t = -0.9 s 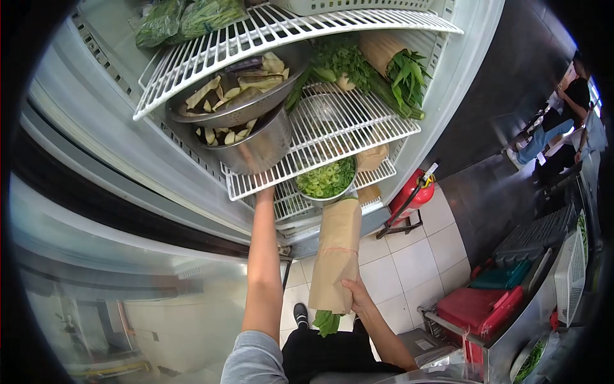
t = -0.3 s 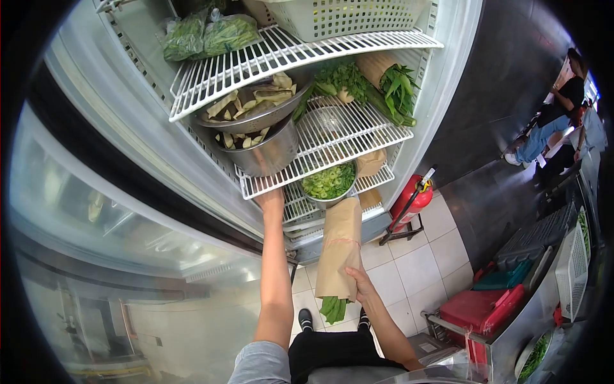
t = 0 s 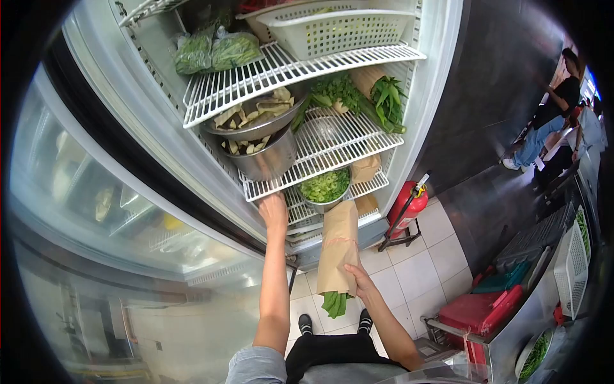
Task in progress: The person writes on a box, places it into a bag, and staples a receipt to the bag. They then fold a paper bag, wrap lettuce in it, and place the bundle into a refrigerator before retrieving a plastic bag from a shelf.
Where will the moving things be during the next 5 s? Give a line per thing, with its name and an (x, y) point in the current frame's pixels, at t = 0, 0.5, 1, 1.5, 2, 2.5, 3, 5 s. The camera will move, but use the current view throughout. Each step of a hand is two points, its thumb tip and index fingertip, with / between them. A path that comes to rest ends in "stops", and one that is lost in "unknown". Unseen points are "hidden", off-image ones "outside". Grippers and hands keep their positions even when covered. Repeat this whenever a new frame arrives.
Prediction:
lettuce bundle wrapped in brown paper: (339, 248) (342, 247) (345, 246) (350, 248) (327, 273) hidden hidden hidden
clear plastic bag of white food: hidden (281, 195) (289, 206) (293, 280) (286, 355) (292, 376) (304, 371) hidden
left hand: (282, 194)/(274, 192) (292, 209)/(283, 208) (307, 228)/(301, 230) (270, 283)/(266, 283) (290, 372)/(285, 373) (305, 383)/outside (325, 372)/(326, 376) unknown
right hand: (345, 266)/(346, 252) (346, 266)/(348, 248) (350, 265)/(352, 244) (357, 267)/(359, 244) (346, 297)/(343, 265) (279, 189)/(283, 177) (238, 198)/(238, 193) unknown

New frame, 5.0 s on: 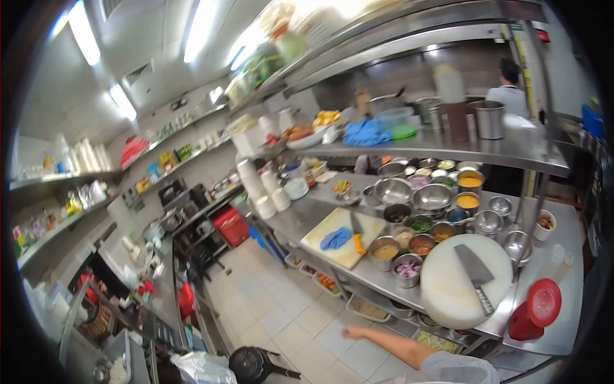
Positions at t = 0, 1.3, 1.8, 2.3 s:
clear plastic bag of white food: hidden (224, 243) (189, 262) (188, 246)

